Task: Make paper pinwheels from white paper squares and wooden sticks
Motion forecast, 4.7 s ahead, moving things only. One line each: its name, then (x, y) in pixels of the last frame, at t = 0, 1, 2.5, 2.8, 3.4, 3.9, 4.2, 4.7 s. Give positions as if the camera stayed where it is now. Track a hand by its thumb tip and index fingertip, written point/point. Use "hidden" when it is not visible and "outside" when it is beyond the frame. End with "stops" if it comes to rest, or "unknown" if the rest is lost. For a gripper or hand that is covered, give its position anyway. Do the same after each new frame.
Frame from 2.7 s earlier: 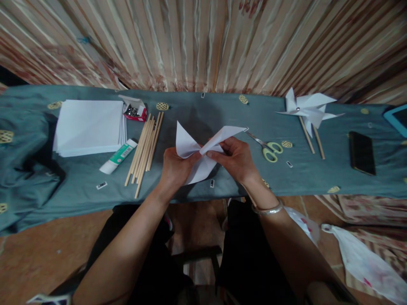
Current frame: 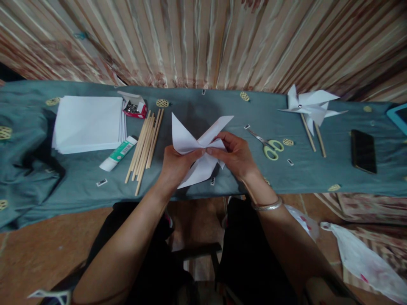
white paper pinwheel: (203, 149) (200, 154) (214, 146) (217, 147) (214, 150) (233, 159) (238, 160) (239, 157)
thin wooden stick: hidden hidden (184, 135) (194, 157) (198, 158) (209, 159) (214, 160) (218, 160)
left hand: (206, 151)/(201, 146) (207, 158)/(202, 151) (184, 138)/(186, 137) (205, 148)/(201, 153) (208, 153)/(203, 153) (213, 159)/(209, 164) (214, 161)/(208, 163) (213, 164)/(210, 157)
right hand: (206, 151)/(210, 142) (205, 153)/(208, 145) (219, 146)/(220, 139) (223, 146)/(225, 138) (222, 153)/(223, 144) (250, 159)/(242, 145) (251, 162)/(245, 148) (251, 156)/(244, 141)

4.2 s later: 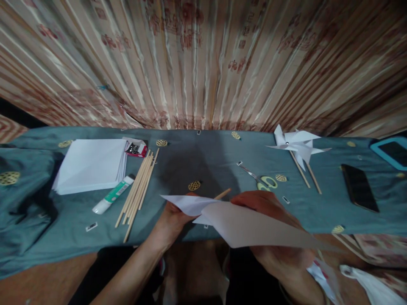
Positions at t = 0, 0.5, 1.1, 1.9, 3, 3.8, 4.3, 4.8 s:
white paper pinwheel: (226, 219) (226, 215) (223, 191) (213, 208) (191, 219) stops
thin wooden stick: (207, 208) (211, 206) (204, 228) (192, 265) (188, 280) (191, 282) (186, 286) (186, 282)
left hand: (206, 210)/(201, 209) (205, 213)/(203, 202) (207, 212)/(209, 207) (210, 245)/(206, 234) (195, 254)/(196, 250) (197, 247)/(197, 252) (193, 255)/(197, 263) (192, 256)/(198, 264)
right hand: (238, 220)/(231, 206) (239, 212)/(230, 201) (231, 193)/(233, 185) (216, 214)/(213, 204) (195, 221)/(196, 218) (195, 220)/(200, 216) stops

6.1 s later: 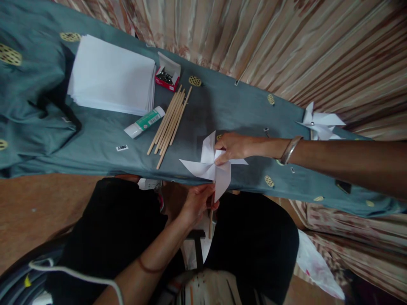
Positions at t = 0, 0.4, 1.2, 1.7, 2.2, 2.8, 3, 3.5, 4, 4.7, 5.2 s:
white paper pinwheel: (214, 165) (214, 165) (218, 163) (242, 127) (273, 108) (261, 77) (267, 72) (274, 91) (278, 103) (279, 94) (278, 104)
thin wooden stick: (212, 205) (214, 204) (217, 206) (235, 177) (253, 150) (246, 129) (248, 125) (249, 137) (251, 143) (249, 138) (250, 142)
left hand: (221, 185)/(218, 194) (223, 185)/(221, 194) (225, 201)/(222, 198) (248, 180)/(238, 172) (259, 153)/(256, 145) (252, 132)/(246, 124) (253, 134)/(246, 128) (251, 149)/(245, 143) (251, 155)/(248, 149) (248, 150)/(246, 145) (247, 154)/(245, 149)
right hand: (218, 164)/(225, 160) (218, 165)/(224, 161) (223, 162)/(222, 160) (301, 121)/(279, 119) (302, 123)/(301, 110) (247, 158)/(235, 158) (242, 155)/(232, 159) (302, 123)/(292, 120) (297, 123)/(288, 119) (279, 136)/(260, 144) (320, 121)/(303, 119)

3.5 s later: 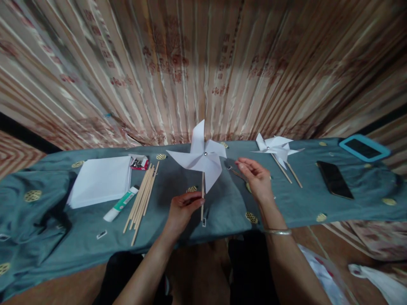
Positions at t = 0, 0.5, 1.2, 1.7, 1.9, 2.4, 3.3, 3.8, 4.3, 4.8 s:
white paper pinwheel: (205, 154) (213, 160) (207, 157) (213, 160) (213, 160) (215, 160) (216, 160) (216, 161) (214, 160) (220, 164)
thin wooden stick: (203, 190) (207, 194) (203, 191) (206, 194) (206, 194) (207, 193) (209, 193) (210, 194) (208, 194) (211, 198)
left hand: (206, 201)/(203, 195) (208, 206)/(207, 200) (204, 202)/(204, 197) (205, 205)/(205, 201) (206, 205)/(206, 200) (207, 205)/(206, 200) (210, 206)/(210, 201) (212, 207)/(211, 202) (210, 205)/(209, 200) (212, 209)/(211, 203)
right hand: (236, 166)/(234, 163) (232, 168)/(231, 164) (214, 188)/(211, 194) (241, 165)/(237, 163) (226, 179)/(224, 171) (226, 178)/(225, 172) (236, 169)/(229, 175) (229, 173)/(228, 177) (226, 180)/(222, 185) (240, 168)/(236, 170)

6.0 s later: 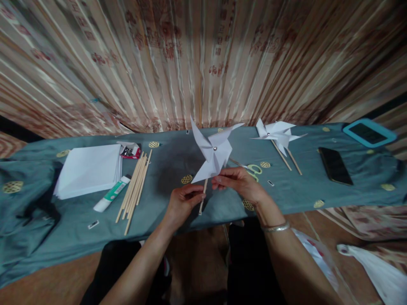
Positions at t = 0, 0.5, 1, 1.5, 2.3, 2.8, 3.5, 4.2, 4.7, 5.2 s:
white paper pinwheel: (214, 150) (215, 150) (211, 148) (211, 148) (207, 143) (209, 139) (265, 122) (263, 132) (265, 134) (265, 135)
thin wooden stick: (205, 186) (206, 186) (203, 183) (204, 184) (204, 179) (209, 174) (274, 150) (275, 155) (278, 156) (276, 159)
left hand: (206, 196)/(205, 190) (206, 197)/(205, 192) (204, 195)/(203, 190) (205, 195)/(204, 190) (206, 191)/(205, 184) (211, 187)/(210, 181) (205, 188)/(207, 184) (204, 190)/(207, 185) stops
right hand: (215, 179)/(212, 183) (233, 160)/(234, 154) (216, 172)/(219, 180) (213, 176)/(213, 183) (205, 183)/(205, 183) (206, 177)/(208, 178) (273, 147)/(274, 151) (271, 152)/(273, 152) (276, 152)/(278, 156) (272, 153)/(276, 156)

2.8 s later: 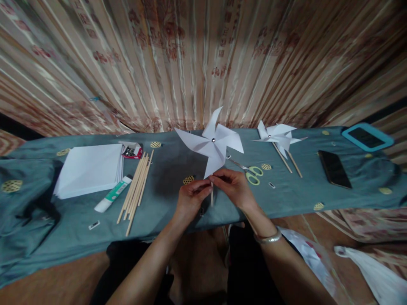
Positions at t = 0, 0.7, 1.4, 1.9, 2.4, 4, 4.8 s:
white paper pinwheel: (213, 141) (268, 125) (265, 135) (267, 137) (266, 138) (262, 143) (262, 143)
thin wooden stick: (212, 176) (276, 153) (277, 158) (279, 159) (278, 162) (271, 169) (271, 169)
left hand: (213, 188)/(212, 183) (208, 190)/(209, 185) (207, 192)/(209, 187) stops
right hand: (209, 179)/(210, 179) (274, 150)/(275, 154) (272, 154)/(274, 154) (277, 154)/(279, 159) (273, 156)/(277, 159) (68, 205)/(82, 207) (101, 194)/(108, 182)

